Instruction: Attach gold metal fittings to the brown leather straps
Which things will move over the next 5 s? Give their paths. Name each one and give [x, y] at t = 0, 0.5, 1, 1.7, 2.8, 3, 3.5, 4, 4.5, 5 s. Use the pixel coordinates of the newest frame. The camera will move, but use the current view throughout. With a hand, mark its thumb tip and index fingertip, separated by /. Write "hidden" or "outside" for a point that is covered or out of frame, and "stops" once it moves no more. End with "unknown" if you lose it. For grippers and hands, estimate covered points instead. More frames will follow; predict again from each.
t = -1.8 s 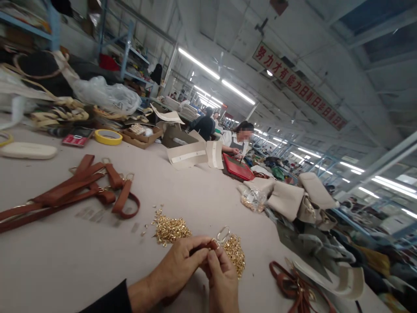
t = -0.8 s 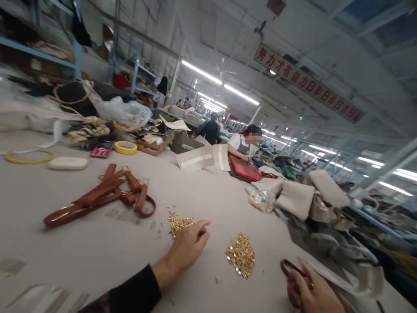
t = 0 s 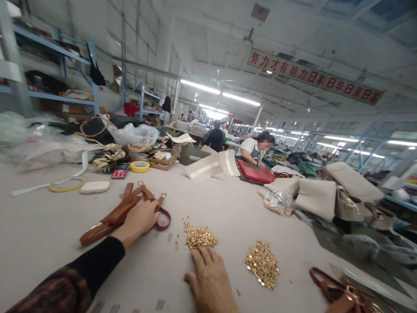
brown leather strap with gold clasp: hidden [151, 209] [181, 234] [193, 260] [195, 267] [194, 270] [195, 265] [190, 278] [188, 277] [200, 257]
left hand: [157, 211]/[158, 209] [164, 212]/[161, 211] [196, 212]/[192, 221] [216, 236]/[214, 251] unknown
right hand: [191, 276]/[191, 253] [191, 269]/[188, 257] [204, 253]/[200, 249] [210, 246]/[208, 247] [212, 250]/[217, 252] [212, 248]/[218, 251] [256, 267]/[247, 262] [253, 276]/[242, 268] [256, 269]/[246, 263] [255, 269]/[243, 262]

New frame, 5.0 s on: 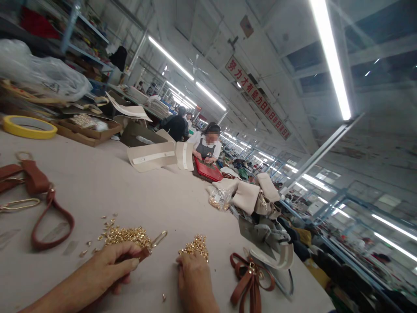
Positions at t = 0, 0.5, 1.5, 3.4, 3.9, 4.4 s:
brown leather strap with gold clasp: [117, 278] [98, 298] [129, 264] [246, 283] stops
brown leather loop strap with gold clasp: [52, 223] [52, 223] [52, 223] [56, 209] [63, 255] hidden
left hand: [143, 263]/[139, 263] [144, 260]/[142, 265] [146, 264]/[142, 270] [83, 226]/[84, 225] [90, 216]/[75, 216] unknown
right hand: [187, 268]/[177, 263] [165, 264]/[161, 268] [152, 259]/[152, 258] [201, 279]/[197, 269] [143, 259]/[136, 259] [149, 262]/[139, 261]

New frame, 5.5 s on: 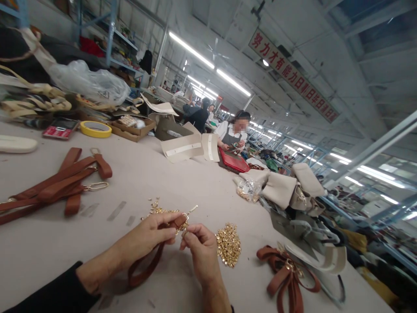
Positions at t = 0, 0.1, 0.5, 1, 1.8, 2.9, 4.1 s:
brown leather loop strap with gold clasp: [151, 255] [150, 251] [153, 253] [163, 240] [153, 260] [155, 270] [153, 270]
left hand: [179, 233]/[187, 219] [180, 235]/[188, 223] [180, 237]/[186, 240] [181, 236]/[186, 239] [180, 227]/[185, 220] [191, 246]/[187, 250] [188, 250]/[185, 253]
right hand: [186, 233]/[185, 234] [185, 233]/[184, 234] [183, 233]/[182, 234] [183, 235]/[187, 237] [219, 249]/[220, 241] [219, 245]/[221, 239] [193, 247]/[191, 243]

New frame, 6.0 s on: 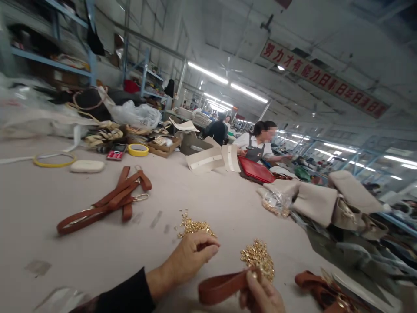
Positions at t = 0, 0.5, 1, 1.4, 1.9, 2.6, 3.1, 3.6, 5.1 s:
brown leather loop strap with gold clasp: [227, 285] [331, 280] stops
brown leather strap with gold clasp: hidden [87, 214] [98, 215] [105, 216] [117, 206] [192, 246] [186, 248] [190, 248] [183, 271]
left hand: [218, 250]/[219, 252] [204, 232]/[207, 234] unknown

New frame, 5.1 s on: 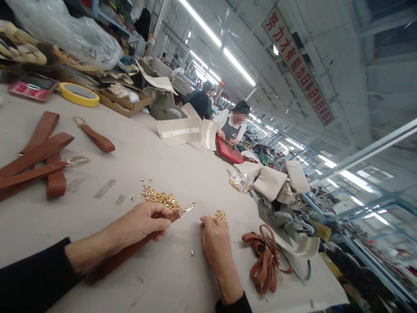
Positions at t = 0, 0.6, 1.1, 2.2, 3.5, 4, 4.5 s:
brown leather strap with gold clasp: [134, 247] [135, 247] [136, 250] [167, 223] hidden [262, 262] [262, 262]
brown leather strap with gold clasp: [31, 176] [31, 176] [31, 176] [31, 176] [31, 176] [26, 166] hidden
left hand: [173, 225]/[167, 227] [172, 221]/[171, 226] [170, 222]/[172, 227] [174, 222]/[170, 229] [138, 191]/[142, 188] [60, 165]/[47, 176] unknown
right hand: [207, 226]/[200, 221] [180, 225]/[178, 224] [180, 223]/[176, 224] [173, 224]/[165, 221] unknown

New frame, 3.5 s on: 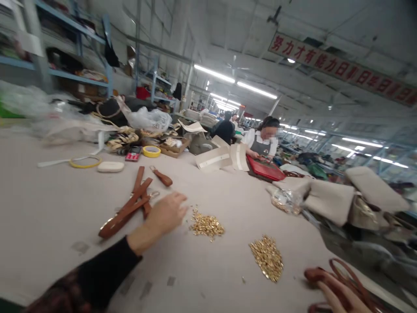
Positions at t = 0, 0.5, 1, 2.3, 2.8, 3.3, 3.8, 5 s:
brown leather strap with gold clasp: [127, 213] [141, 202] hidden [199, 266] [198, 259] [198, 267] [197, 269] [200, 272]
left hand: [195, 216]/[198, 214] [154, 200]/[148, 208] unknown

